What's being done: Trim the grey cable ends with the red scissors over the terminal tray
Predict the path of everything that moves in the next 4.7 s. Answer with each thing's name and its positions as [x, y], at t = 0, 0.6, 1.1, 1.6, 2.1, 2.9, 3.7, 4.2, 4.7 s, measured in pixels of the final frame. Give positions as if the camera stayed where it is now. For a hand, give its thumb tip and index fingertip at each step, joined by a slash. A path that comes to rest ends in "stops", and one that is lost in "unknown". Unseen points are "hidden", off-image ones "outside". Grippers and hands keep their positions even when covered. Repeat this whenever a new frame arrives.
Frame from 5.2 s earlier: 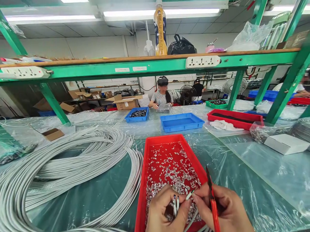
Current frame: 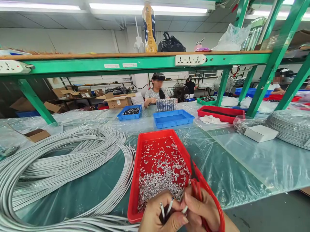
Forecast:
red-handled scissors: [198, 188] [206, 207] [186, 184] [192, 183] [199, 184] outside hidden hidden [244, 205]
bunch of grey cables: [170, 208] [167, 205] [164, 204] [166, 203] [162, 196] [140, 214] [138, 211] [149, 202] [172, 201]
left hand: [186, 214]/[181, 218] [180, 205]/[175, 216] unknown
right hand: [185, 195]/[194, 220] [178, 205]/[176, 207] [176, 189]/[185, 216] [180, 186]/[189, 210] [183, 185]/[177, 193] outside outside unknown

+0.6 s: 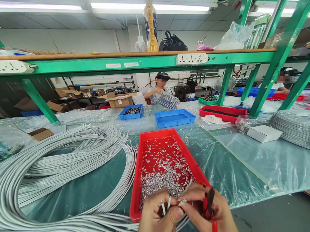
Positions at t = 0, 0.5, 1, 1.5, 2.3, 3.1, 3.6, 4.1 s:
red-handled scissors: [208, 208] [189, 184] [195, 183] [202, 184] outside hidden hidden [248, 206]
bunch of grey cables: [169, 204] [166, 203] [168, 203] [164, 195] [143, 212] [140, 210] [151, 201] [174, 201]
right hand: [180, 204]/[178, 206] [178, 188]/[188, 215] [182, 185]/[191, 209] [186, 185]/[179, 192] outside outside unknown

